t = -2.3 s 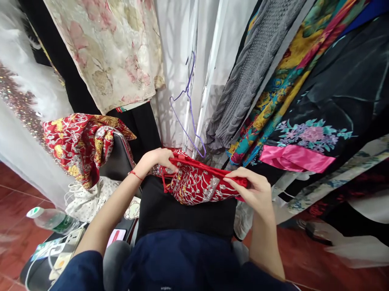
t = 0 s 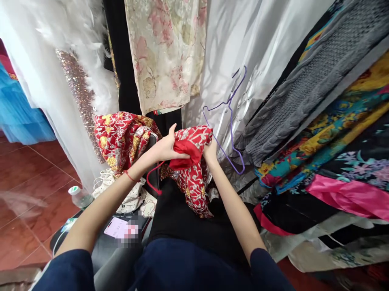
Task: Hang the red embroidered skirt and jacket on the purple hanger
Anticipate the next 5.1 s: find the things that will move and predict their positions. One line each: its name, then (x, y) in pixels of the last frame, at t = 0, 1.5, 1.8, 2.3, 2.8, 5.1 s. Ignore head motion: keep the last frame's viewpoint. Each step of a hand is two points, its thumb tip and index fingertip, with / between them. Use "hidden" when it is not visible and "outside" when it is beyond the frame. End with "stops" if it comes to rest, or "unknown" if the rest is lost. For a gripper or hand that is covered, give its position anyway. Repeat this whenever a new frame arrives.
red embroidered skirt: (190, 166) (129, 154) (125, 148) (110, 131) (168, 115) (219, 172)
red and gold embroidered jacket: (123, 139) hidden hidden hidden (115, 137) (159, 122)
right hand: (196, 137)/(200, 140) (102, 145)/(101, 124) (103, 173)/(87, 141) (98, 137)/(96, 136) (173, 109)/(181, 95) (258, 172)/(257, 175)

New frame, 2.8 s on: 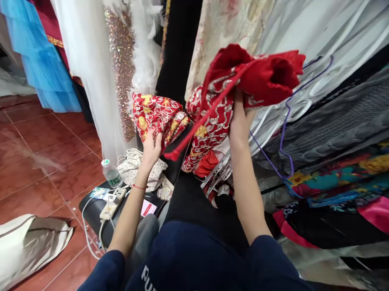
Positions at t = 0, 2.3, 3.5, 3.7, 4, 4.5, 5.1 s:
red embroidered skirt: (222, 101) (255, 171) (266, 162) (276, 157) (261, 162) (252, 163) (253, 156)
red and gold embroidered jacket: (157, 117) (220, 107) stops
purple wire hanger: (284, 125) (284, 125) (291, 103) (294, 103) (295, 100) (303, 100) (303, 100)
left hand: (161, 135)/(159, 130) (258, 123)/(251, 129) (242, 138)/(243, 140) (245, 139)/(246, 140) (241, 130)/(241, 134) (218, 133)/(208, 136) (213, 113)/(210, 118)
right hand: (237, 95)/(243, 81) (306, 179)/(304, 182) (335, 144)/(327, 144) (359, 129)/(346, 128) (292, 129)/(285, 128) (300, 132)/(295, 136) (309, 134)/(305, 136)

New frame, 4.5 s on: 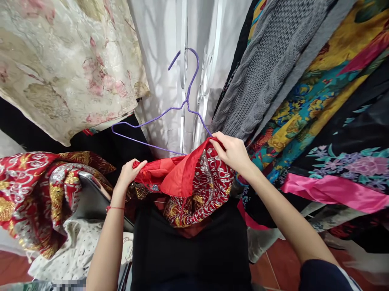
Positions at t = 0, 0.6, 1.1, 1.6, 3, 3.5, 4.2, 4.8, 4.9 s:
red embroidered skirt: (188, 188) (185, 181) (178, 177) (184, 177) (185, 182) (190, 176) (193, 178) (191, 176) (190, 178)
left hand: (146, 162)/(139, 168) (128, 145)/(128, 150) (106, 134)/(107, 138) (136, 138)/(131, 135) (148, 132)/(148, 144) (151, 170)/(150, 170) (166, 173)/(165, 176) (161, 171)/(161, 175) (161, 171)/(161, 175)
right hand: (211, 140)/(211, 143) (219, 139)/(218, 142) (218, 142)/(216, 145) (238, 133)/(230, 132) (152, 135)/(150, 122) (157, 131)/(161, 138) (157, 132)/(159, 137) (155, 132)/(153, 135) (154, 134)/(151, 135)

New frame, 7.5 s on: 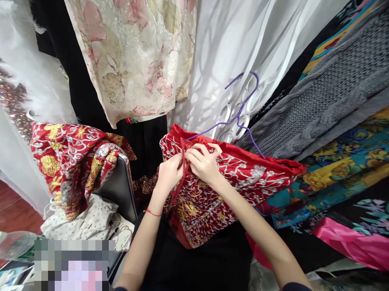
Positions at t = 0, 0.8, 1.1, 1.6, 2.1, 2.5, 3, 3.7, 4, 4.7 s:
red embroidered skirt: (210, 194) (210, 182) (212, 179) (209, 184) (211, 181) (216, 183) stops
left hand: (184, 162)/(185, 164) (185, 130)/(180, 134) (171, 123)/(170, 130) (173, 138)/(169, 135) (176, 150)/(172, 149) (185, 153)/(186, 159) (179, 157)/(179, 159) (180, 151)/(174, 146) (180, 153)/(173, 152) (161, 157)/(167, 175)
right hand: (191, 155)/(185, 157) (268, 175)/(271, 171) (289, 149)/(282, 153) (236, 158)/(236, 161) (184, 158)/(181, 162) (183, 160)/(179, 166) unknown

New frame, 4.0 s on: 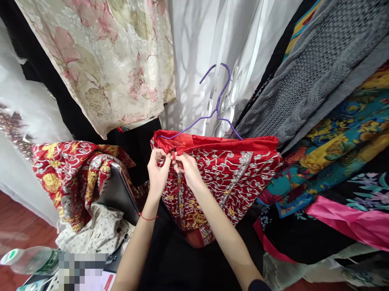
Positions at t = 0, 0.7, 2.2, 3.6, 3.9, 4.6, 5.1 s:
red embroidered skirt: (210, 182) (208, 180) (207, 187) (190, 193) (196, 194) (202, 193) (218, 194)
left hand: (170, 155)/(163, 155) (153, 161)/(161, 178) (177, 160)/(177, 168) (180, 162)/(178, 158) (176, 155)/(175, 157) (154, 147)/(154, 147) (164, 135)/(160, 133)
right hand: (175, 156)/(175, 159) (180, 154)/(177, 155) (173, 144)/(175, 154) (174, 155)/(169, 157) (176, 150)/(172, 151) (202, 152)/(195, 149) (262, 151)/(265, 152)

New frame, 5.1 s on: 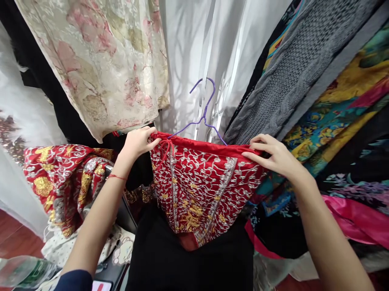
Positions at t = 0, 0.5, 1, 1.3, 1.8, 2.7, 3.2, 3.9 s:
red and gold embroidered jacket: (66, 179) (66, 179) (66, 179) (66, 179) (68, 176) (109, 188) (142, 198) (151, 179)
left hand: (159, 140)/(155, 138) (161, 138)/(157, 136) (156, 150)/(153, 138) (124, 169)/(119, 156) (61, 221)/(59, 211) (40, 208)/(45, 191) (104, 160)/(108, 151) (131, 124)/(126, 126)
right hand: (245, 155)/(249, 155) (245, 150)/(254, 154) (244, 143)/(245, 144) (209, 162)/(209, 157) (72, 205)/(51, 200) (22, 191)/(49, 164) (112, 144)/(121, 147) (148, 158)/(146, 160)

